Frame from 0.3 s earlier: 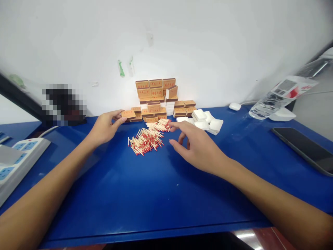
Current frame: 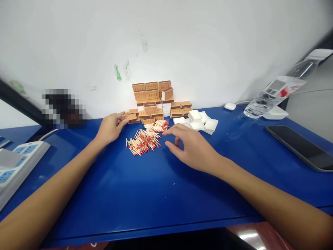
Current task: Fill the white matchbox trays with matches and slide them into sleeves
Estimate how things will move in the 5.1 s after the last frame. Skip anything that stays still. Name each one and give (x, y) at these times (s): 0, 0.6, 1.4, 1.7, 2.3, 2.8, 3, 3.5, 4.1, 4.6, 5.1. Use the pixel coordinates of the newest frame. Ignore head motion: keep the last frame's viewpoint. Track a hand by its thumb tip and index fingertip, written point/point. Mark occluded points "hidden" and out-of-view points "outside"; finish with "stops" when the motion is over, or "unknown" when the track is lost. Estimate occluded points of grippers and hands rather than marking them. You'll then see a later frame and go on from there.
white matchbox tray: (179, 121) (179, 121) (172, 122) (160, 157) stops
bunch of red-tipped matches: hidden hidden hidden hidden (159, 124) (160, 123) (160, 123) (159, 128) (161, 156) stops
left hand: (128, 120)/(127, 113) (133, 117)/(131, 117) (150, 148)/(151, 143) (159, 165)/(155, 150) (159, 167)/(157, 157) (157, 165)/(156, 156) stops
right hand: (169, 143)/(163, 137) (178, 132)/(176, 132) (176, 126)/(174, 128) (163, 163)/(163, 166) (159, 125)/(165, 124) (161, 123)/(166, 126) (162, 123)/(167, 126) (162, 131)/(170, 134) (162, 156)/(164, 157) stops

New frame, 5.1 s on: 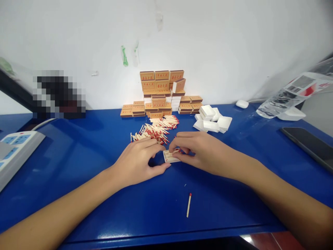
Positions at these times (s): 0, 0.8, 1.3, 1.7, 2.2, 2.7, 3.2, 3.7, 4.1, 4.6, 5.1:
right hand: (175, 153)/(173, 155) (171, 154)/(173, 155) (173, 160)/(171, 165) (177, 155)/(175, 158) (176, 158)/(173, 161) (173, 160)/(171, 163) (177, 157)/(173, 162) (172, 161)/(171, 165) stops

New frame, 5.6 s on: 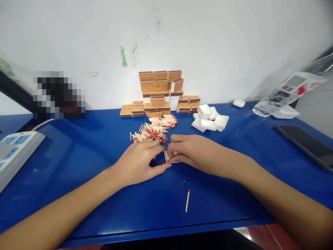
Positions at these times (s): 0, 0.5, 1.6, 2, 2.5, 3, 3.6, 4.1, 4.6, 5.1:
left hand: (169, 164)/(164, 157) (169, 164)/(165, 156) (173, 166)/(160, 155) (175, 168)/(162, 154) (168, 162)/(165, 152) stops
right hand: (172, 158)/(173, 161) (172, 157)/(174, 160) (176, 146)/(170, 147) (179, 148)/(173, 151) (181, 146)/(179, 148) (181, 147)/(181, 150) (178, 151)/(177, 153) (178, 153)/(178, 156) (175, 154)/(176, 157) (176, 156)/(176, 158)

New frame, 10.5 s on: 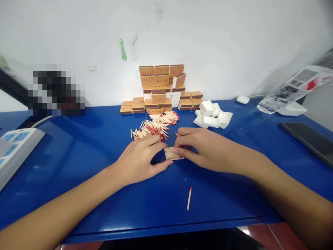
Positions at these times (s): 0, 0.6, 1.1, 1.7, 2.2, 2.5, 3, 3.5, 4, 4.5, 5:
red-tipped match: (189, 199) (189, 199) (189, 199) (189, 199) (173, 154) hidden hidden hidden hidden hidden hidden
bunch of red-tipped matches: hidden hidden hidden hidden hidden hidden hidden (169, 117) (170, 115) (170, 114) (170, 151)
right hand: (175, 151)/(180, 157) (176, 153)/(178, 154) (179, 149)/(176, 153) (197, 197)/(188, 192) (180, 152)/(182, 154) (184, 136)/(178, 137) (179, 140)/(181, 142) (177, 117)/(175, 117) (172, 116)/(175, 117) (174, 115)/(179, 116) (174, 153)/(178, 153)

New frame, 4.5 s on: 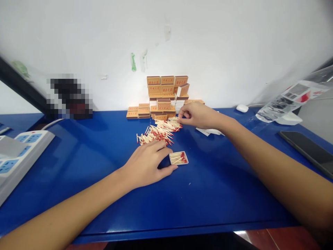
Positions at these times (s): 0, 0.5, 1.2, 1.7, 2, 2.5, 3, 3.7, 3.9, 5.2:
bunch of red-tipped matches: (175, 120) (176, 155) (177, 156) (177, 156) (177, 155) (176, 156) (177, 156) (179, 159) (179, 158) hidden
bunch of red-tipped matches: hidden hidden hidden hidden hidden hidden hidden (172, 125) (173, 125) (176, 155)
right hand: (179, 121)/(183, 123) (180, 158)/(183, 158) (179, 154)/(179, 157) (180, 153)/(182, 156) (180, 153)/(179, 156) (181, 157)/(182, 159) (182, 155)/(184, 160) (176, 127)/(179, 128) (179, 127)/(182, 129) (187, 160)/(190, 157)

